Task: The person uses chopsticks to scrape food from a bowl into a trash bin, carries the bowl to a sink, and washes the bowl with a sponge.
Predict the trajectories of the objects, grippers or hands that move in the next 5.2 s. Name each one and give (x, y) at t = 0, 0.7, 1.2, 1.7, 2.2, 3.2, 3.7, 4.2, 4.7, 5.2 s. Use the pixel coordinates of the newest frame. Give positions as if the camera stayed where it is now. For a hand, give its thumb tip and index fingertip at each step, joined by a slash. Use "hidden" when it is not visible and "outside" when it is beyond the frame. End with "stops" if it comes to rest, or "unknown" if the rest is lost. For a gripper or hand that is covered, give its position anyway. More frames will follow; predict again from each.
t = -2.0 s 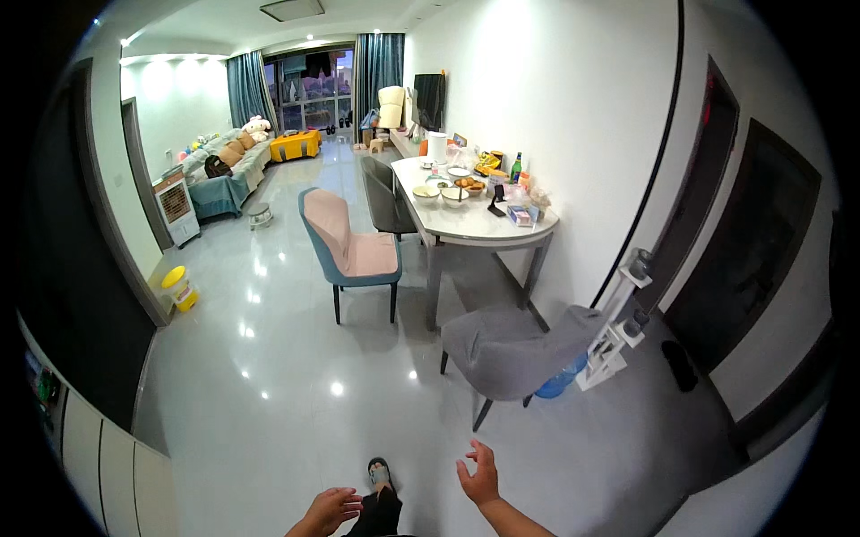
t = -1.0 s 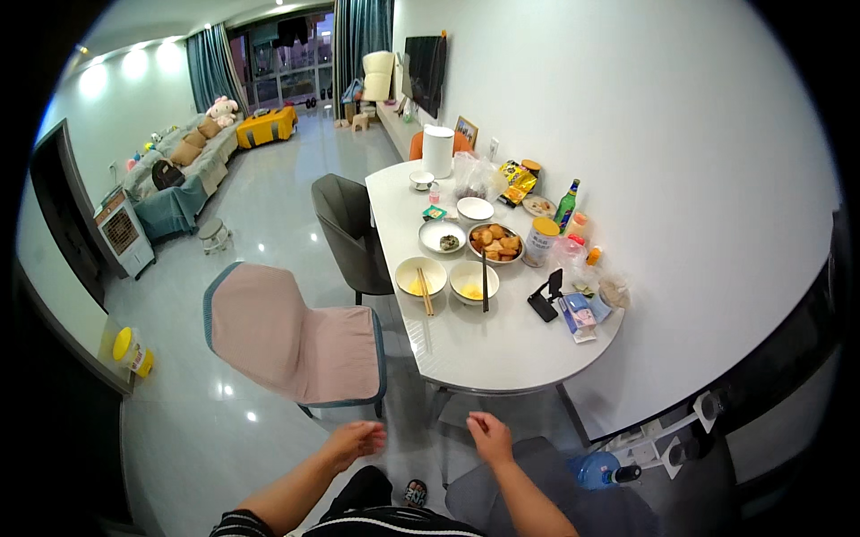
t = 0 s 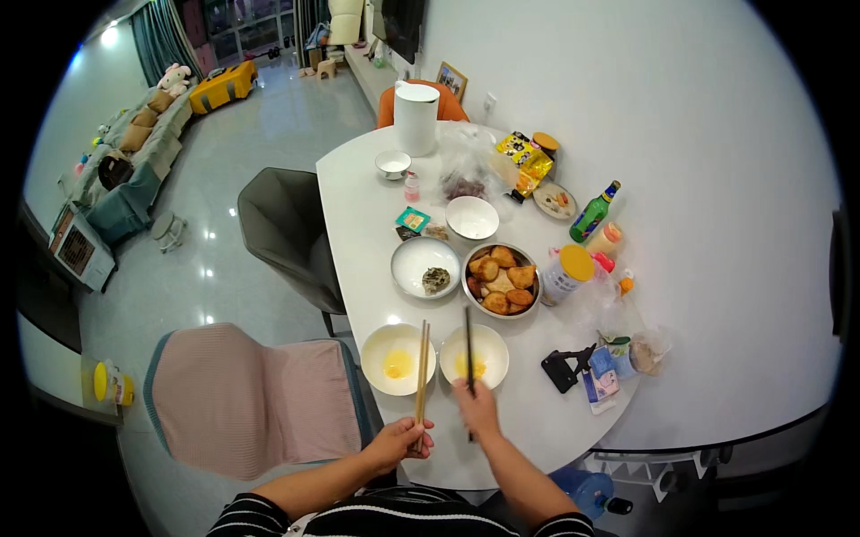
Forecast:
light wooden chopsticks: (422, 383) (521, 366) (523, 386) (467, 410) (468, 433) (500, 414) (499, 412) (481, 414) (503, 423) (504, 410)
black chopsticks: (469, 365) (520, 376) (522, 394) (467, 405) (457, 423) (494, 407) (490, 406) (472, 406) (501, 418) (509, 410)
cream bowl: (398, 360) (397, 358) (405, 369) (451, 371) (472, 383) (462, 380) (458, 379) (449, 380) (417, 399) (417, 403)
cream bowl: (474, 358) (473, 357) (485, 386) (498, 387) stops
left hand: (421, 426)/(430, 428) (379, 374)/(384, 373) (386, 382)/(391, 376) (434, 399)/(413, 359) (457, 422)/(430, 362) (448, 400)/(418, 359) (442, 390)/(414, 359) (419, 366)/(406, 366) (378, 386)/(388, 393) (385, 400)/(393, 409)
right hand: (456, 384)/(459, 389) (501, 376)/(498, 385) (504, 393)/(500, 401) (482, 439)/(480, 445) (459, 448)/(467, 451) (489, 439)/(497, 443) (493, 438)/(504, 441) (489, 439)/(502, 438) (504, 447)/(517, 451) (510, 443)/(515, 422)

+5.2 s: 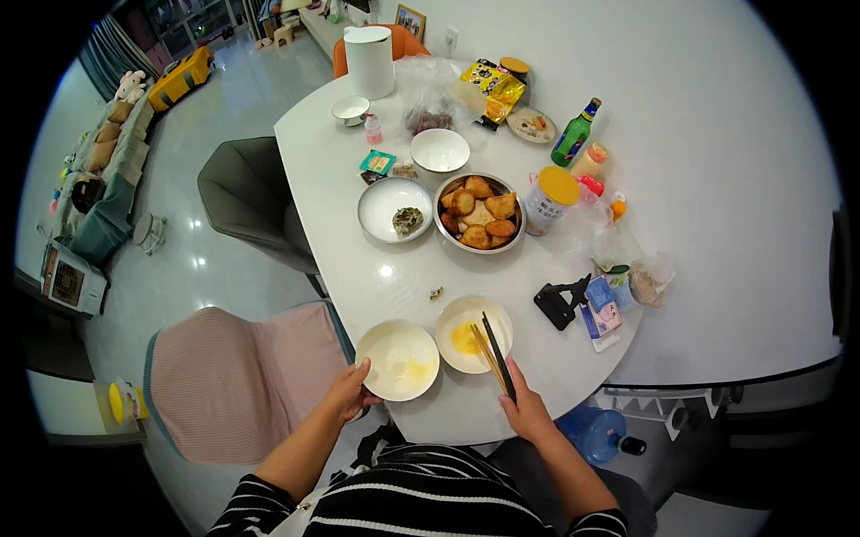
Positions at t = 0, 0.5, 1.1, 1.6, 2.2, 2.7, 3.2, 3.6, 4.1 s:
light wooden chopsticks: (489, 360) (511, 368) (509, 372) (541, 365) (546, 370) (547, 360) (558, 360) (559, 369) (548, 381)
black chopsticks: (499, 357) (521, 352) (525, 376) (555, 367) (556, 370) (555, 358) (566, 360) (567, 368) (553, 380)
cream bowl: (398, 360) (417, 360) stops
speckled lump of leftover food: (407, 220) (407, 220) (407, 220) (407, 220) (407, 220) (409, 219) (475, 301) (486, 339) (485, 336)
small food scrap: (437, 293) (437, 293) (465, 297) (477, 330) (477, 330) (477, 330) (477, 330) hidden hidden
left hand: (368, 360)/(380, 367) (396, 317)/(386, 307) (463, 302)/(464, 293) (459, 322)/(457, 315) (398, 297)/(394, 285) (410, 234)/(395, 218) (465, 313)/(460, 286) (480, 335)/(474, 315) (374, 359)/(365, 349)
right hand: (504, 393)/(508, 369) (514, 394)/(505, 396) (509, 391)/(508, 388) (549, 362)/(540, 348) (561, 357)/(549, 344) (572, 353)/(558, 352) (579, 353)/(567, 353) (571, 359)/(562, 358) (555, 369)/(552, 368)

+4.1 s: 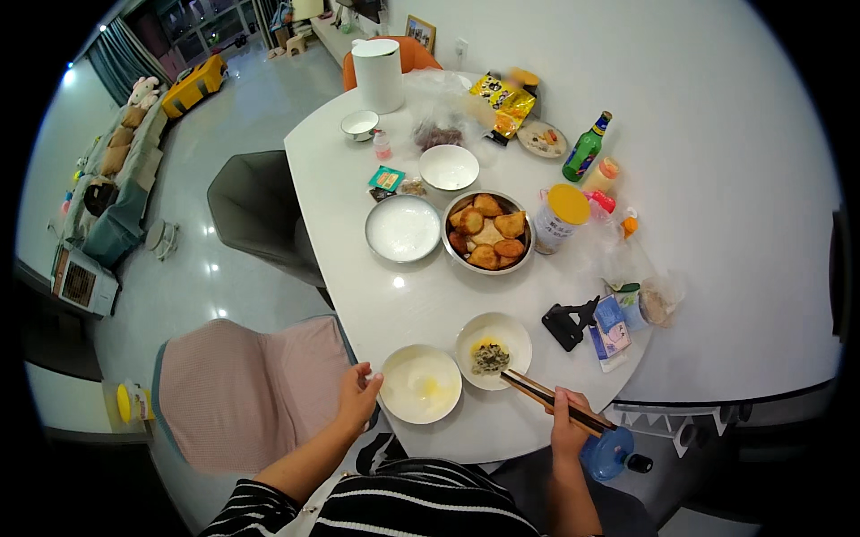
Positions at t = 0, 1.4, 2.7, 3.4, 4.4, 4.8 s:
light wooden chopsticks: (552, 403) (573, 379) (538, 347) (508, 344) (519, 349) (525, 352)
black chopsticks: (558, 401) (570, 378) (544, 347) (514, 341) (526, 347) (529, 356)
cream bowl: (492, 352) (492, 352) (495, 349) (464, 360) (475, 370) (474, 375)
speckled lump of leftover food: (490, 357) (490, 357) (493, 357) (462, 368) (475, 372) (476, 376)
left hand: (380, 376)/(371, 366) (388, 388)/(379, 381) (382, 375)/(363, 351) (384, 366)/(405, 370) (420, 189)/(423, 195) (432, 186)/(437, 190)
right hand: (559, 391)/(557, 389) (593, 371)/(576, 373) (530, 368)/(527, 376) (501, 366)/(504, 375) (501, 371)/(506, 371) (497, 375)/(500, 377)

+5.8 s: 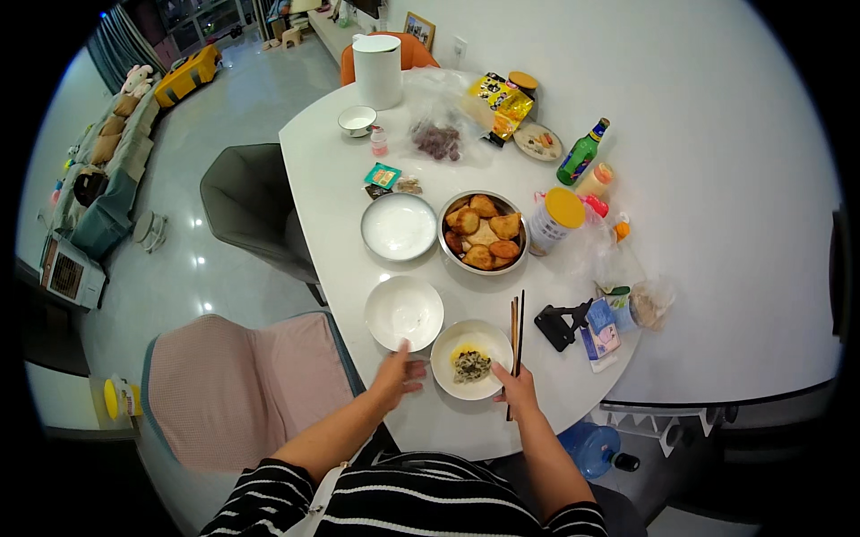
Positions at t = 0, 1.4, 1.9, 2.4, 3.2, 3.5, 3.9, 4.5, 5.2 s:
light wooden chopsticks: (513, 346) (456, 293) (448, 275) (437, 216) (434, 228) (436, 249) (453, 305) (489, 335) (507, 366)
black chopsticks: (519, 349) (460, 292) (453, 272) (442, 207) (439, 223) (440, 247) (457, 303) (494, 338) (513, 368)
cream bowl: (472, 360) (411, 318) (404, 291) (398, 218) (397, 221) (395, 251) (410, 318) (442, 359) (435, 368)
white deep plate with blue-grey rim: (399, 227) (399, 227) (399, 227) (399, 227) (396, 239) (393, 266) (409, 328) (440, 361) (447, 357)
speckled lump of leftover food: (470, 365) (411, 323) (404, 300) (396, 226) (397, 228) (397, 258) (410, 322) (442, 363) (434, 371)
left hand: (411, 347)/(410, 346) (379, 320)/(369, 309) (373, 277)/(373, 277) (371, 204)/(372, 214) (371, 240)/(371, 233) (364, 287)/(365, 269) (379, 339)/(379, 323) (398, 352)/(405, 341) (409, 323)/(425, 332)
right hand: (495, 365)/(497, 363) (436, 316)/(449, 316) (423, 286)/(429, 284) (417, 216)/(422, 222) (419, 234)/(423, 243) (419, 266)/(426, 268) (434, 332)/(448, 317) (469, 359)/(472, 351) (489, 367)/(494, 364)

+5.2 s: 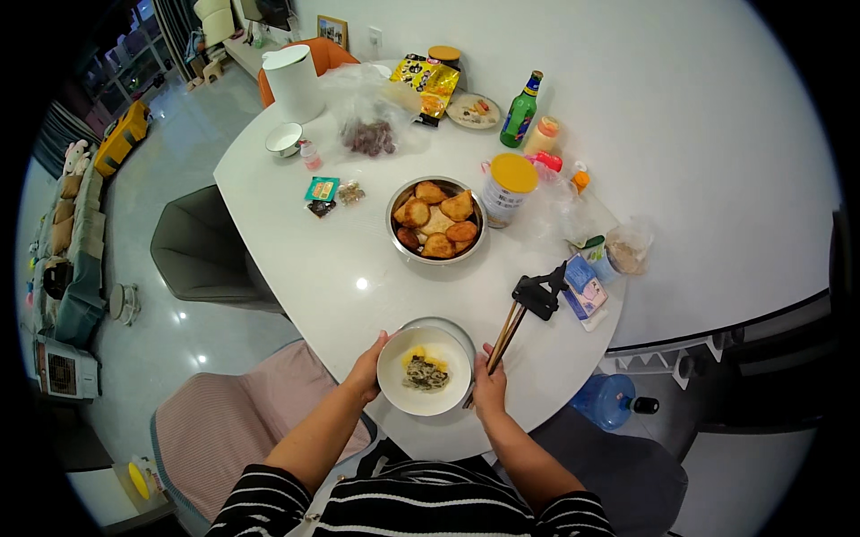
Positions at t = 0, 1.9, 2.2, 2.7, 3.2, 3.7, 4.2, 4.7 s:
light wooden chopsticks: (497, 349) outside hidden hidden hidden hidden hidden hidden
black chopsticks: (504, 349) outside hidden hidden hidden hidden hidden hidden
cream bowl: (425, 371) outside outside hidden hidden hidden hidden hidden
speckled lump of leftover food: (425, 373) outside outside hidden hidden hidden hidden hidden
left hand: (385, 333)/(405, 337) outside outside unknown
right hand: (479, 355)/(484, 350) outside unknown

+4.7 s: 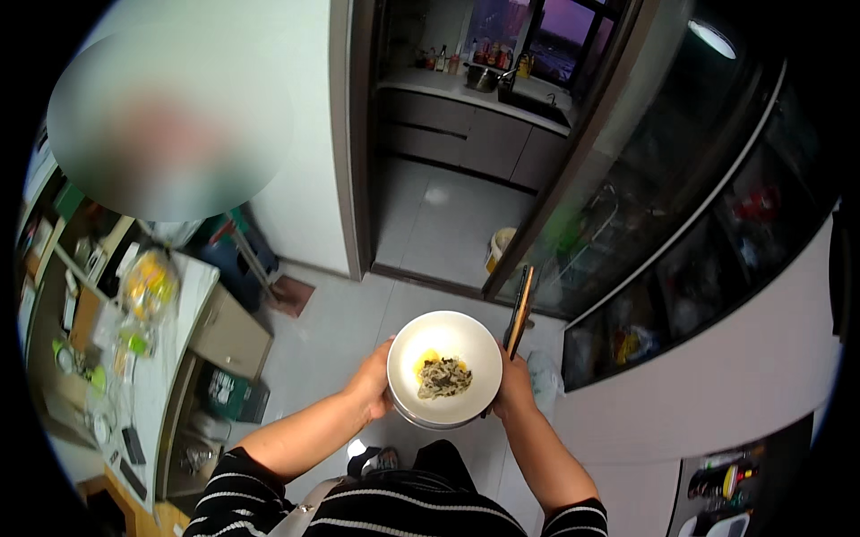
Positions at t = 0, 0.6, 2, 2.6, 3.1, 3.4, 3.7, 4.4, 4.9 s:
light wooden chopsticks: (520, 314) (467, 131) (518, 100) (520, 113) (521, 112) (529, 98) (478, 70) (426, 62) (487, 80)
black chopsticks: (519, 314) (467, 131) (520, 100) (521, 113) (522, 113) (530, 98) (479, 71) (484, 76) (488, 80)
cream bowl: (445, 368) (442, 125) (496, 84) (498, 90) (497, 96) (499, 80) stops
speckled lump of leftover food: (443, 377) (448, 117) (495, 78) (498, 85) (497, 91) (498, 76) stops
left hand: (401, 341)/(418, 346) (405, 142)/(417, 150) (486, 91)/(492, 96) (492, 93)/(494, 98) (486, 103)/(484, 106) (474, 91)/(472, 93) (408, 52)/(399, 49) (344, 44)/(336, 37) (444, 75)/(438, 72)
right hand: (496, 339)/(482, 349) (459, 140)/(451, 147) (509, 100)/(505, 105) (510, 112)/(507, 115) (511, 112)/(508, 117) (523, 96)/(522, 100) (473, 66)/(470, 69) (417, 61)/(412, 65) (478, 78)/(475, 81)

